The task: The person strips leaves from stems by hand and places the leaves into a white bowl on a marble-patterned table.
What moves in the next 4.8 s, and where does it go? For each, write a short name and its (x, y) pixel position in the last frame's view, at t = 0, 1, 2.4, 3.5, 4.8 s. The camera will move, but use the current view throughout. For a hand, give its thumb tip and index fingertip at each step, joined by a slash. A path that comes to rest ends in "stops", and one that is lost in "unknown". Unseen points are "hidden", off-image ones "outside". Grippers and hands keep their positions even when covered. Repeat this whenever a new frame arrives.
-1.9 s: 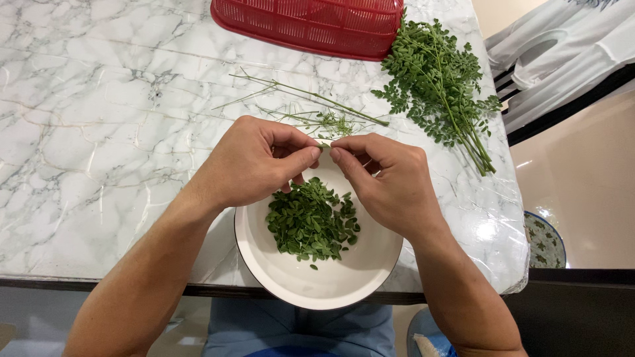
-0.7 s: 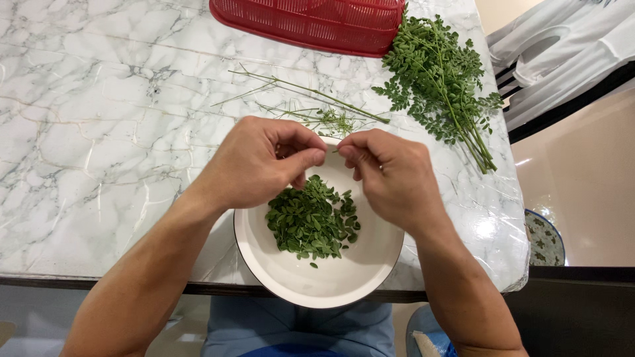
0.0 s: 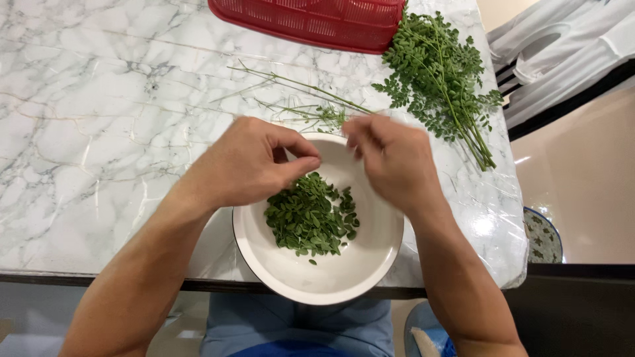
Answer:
left hand: (311, 164)/(316, 162) (296, 151)/(297, 146) (289, 183)/(290, 183) (300, 176)/(300, 177) (293, 174)/(292, 174)
right hand: (355, 127)/(346, 127) (301, 215)/(301, 206) (317, 197)/(303, 170) (319, 173)/(314, 170) (335, 146)/(334, 144)

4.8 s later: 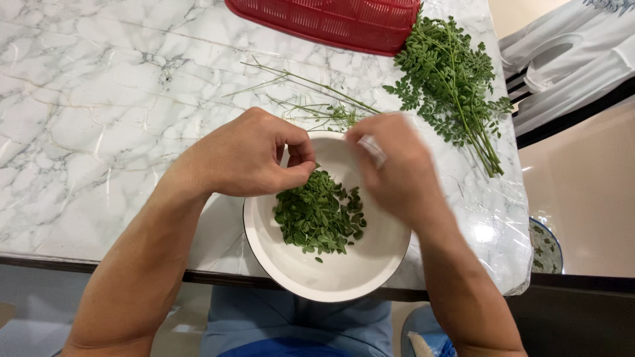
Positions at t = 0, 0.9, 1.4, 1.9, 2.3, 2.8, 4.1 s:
small green leafy sprig: hidden hidden (339, 171) (328, 165) (330, 157) (356, 152) (338, 145)
left hand: (307, 170)/(305, 171) (302, 159)/(315, 157) (316, 166)/(321, 166) (317, 162)/(316, 165) (322, 157)/(320, 162) (309, 144)/(307, 148) (323, 153)/(324, 158)
right hand: (349, 145)/(348, 143) (333, 191)/(341, 187) (356, 177)/(355, 175) (328, 190)/(317, 148) (338, 162)/(332, 151) (359, 155)/(357, 147) (375, 129)/(355, 129)

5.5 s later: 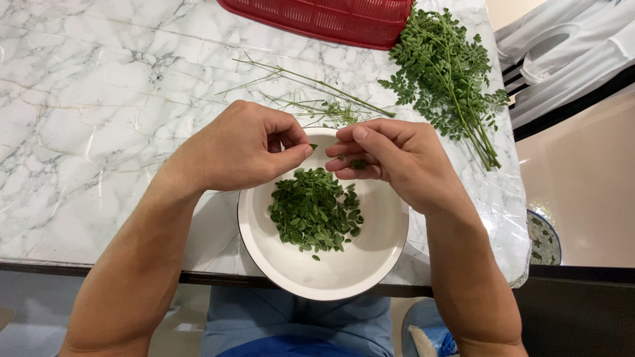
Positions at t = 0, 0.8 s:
small green leafy sprig: (355, 163) (319, 160)
left hand: (303, 152)/(301, 156) (306, 165)/(306, 164)
right hand: (360, 130)/(339, 134) (329, 164)/(321, 157)

